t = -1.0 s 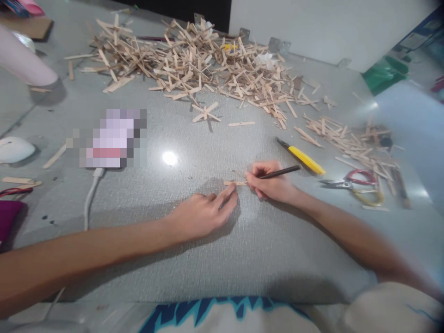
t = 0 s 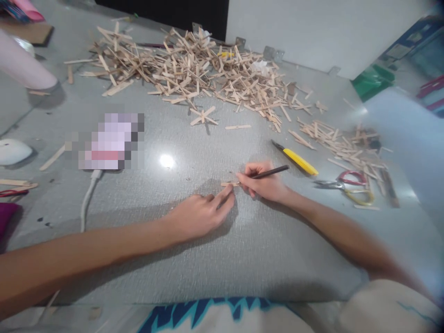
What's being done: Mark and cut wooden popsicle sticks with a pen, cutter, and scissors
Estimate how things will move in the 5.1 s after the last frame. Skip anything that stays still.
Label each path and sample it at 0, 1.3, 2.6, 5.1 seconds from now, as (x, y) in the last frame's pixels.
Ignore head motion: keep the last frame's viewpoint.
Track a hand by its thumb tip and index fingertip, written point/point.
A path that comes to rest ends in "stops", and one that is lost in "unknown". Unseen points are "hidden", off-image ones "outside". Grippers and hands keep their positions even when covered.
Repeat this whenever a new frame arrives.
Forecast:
wooden popsicle stick: (233, 184) (233, 184) (249, 192) (249, 192)
left hand: (218, 205)/(228, 197) (218, 205)/(229, 196) (220, 170)/(210, 172) unknown
right hand: (231, 176)/(249, 186) (235, 176)/(250, 186) (238, 178)/(251, 184) (257, 172)/(241, 164)

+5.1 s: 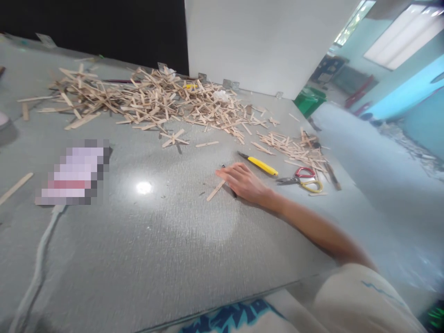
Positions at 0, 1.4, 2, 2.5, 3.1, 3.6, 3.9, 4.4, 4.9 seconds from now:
wooden popsicle stick: (216, 191) (216, 191) (217, 194) (205, 211) (204, 212) (205, 204) (205, 202) (205, 202) (209, 203)
yellow utility cutter: (260, 165) (260, 165) (257, 162) (255, 168) (241, 177) (239, 183) (240, 184) (243, 182) (243, 182)
right hand: (229, 180)/(213, 176) (249, 167)/(233, 154) (259, 167)/(255, 161) (255, 163)/(250, 161) (236, 171)/(237, 171) (236, 185)/(236, 175) (239, 185)/(234, 178) (242, 174)/(229, 167) (221, 183)/(212, 182)

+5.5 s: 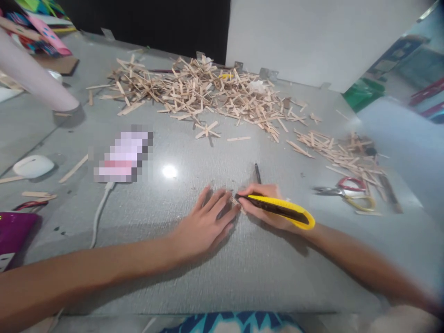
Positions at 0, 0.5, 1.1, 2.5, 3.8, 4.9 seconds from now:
left hand: (230, 223)/(240, 206) (231, 225)/(241, 206) (232, 228)/(245, 207) (229, 229)/(245, 213) stops
right hand: (239, 202)/(239, 201) (239, 200)/(240, 202) (240, 198)/(240, 204) (242, 201)/(246, 211) (240, 200)/(240, 204) (240, 203)/(244, 209)

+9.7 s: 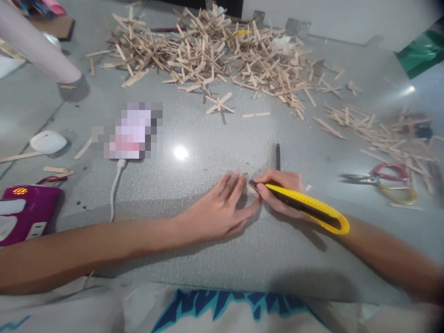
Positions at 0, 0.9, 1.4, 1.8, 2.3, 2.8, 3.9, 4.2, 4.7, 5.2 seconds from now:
right hand: (258, 186)/(256, 190) (258, 185)/(257, 189) (257, 185)/(256, 187) (257, 184)/(255, 188) (257, 185)/(257, 192) (256, 186)/(265, 196) (256, 186)/(257, 189) (255, 186)/(255, 188) (258, 185)/(259, 193) (258, 183)/(264, 195)

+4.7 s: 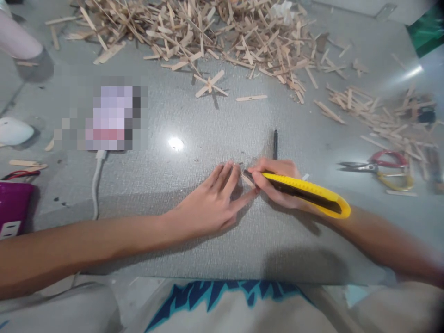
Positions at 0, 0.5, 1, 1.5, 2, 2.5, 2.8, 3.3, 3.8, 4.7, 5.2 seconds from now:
wooden popsicle stick: (248, 181) (248, 182) (245, 179) (238, 177) (231, 174) (244, 176) (245, 176) (245, 181) stops
yellow utility cutter: (302, 192) (305, 191) (299, 194) (290, 180) (296, 171) (293, 163) (286, 176) (282, 182) (284, 181) (281, 180) (277, 178)
left hand: (236, 211)/(260, 186) (234, 206)/(259, 187) (233, 204)/(257, 184) (231, 192)/(241, 173) (208, 166)/(213, 171) (229, 176)/(230, 180) (237, 177)/(232, 183) (236, 179)/(232, 187) (233, 176)/(229, 186) (233, 177)/(227, 188) (232, 177)/(224, 191)
right hand: (253, 175)/(254, 184) (253, 174)/(260, 186) (251, 179)/(251, 181) (283, 151)/(268, 150) (281, 169)/(293, 161) (284, 169)/(274, 160) (275, 181)/(271, 180) (272, 186)/(267, 185) (274, 185)/(268, 185) (270, 184)/(266, 181) (266, 183)/(278, 182)

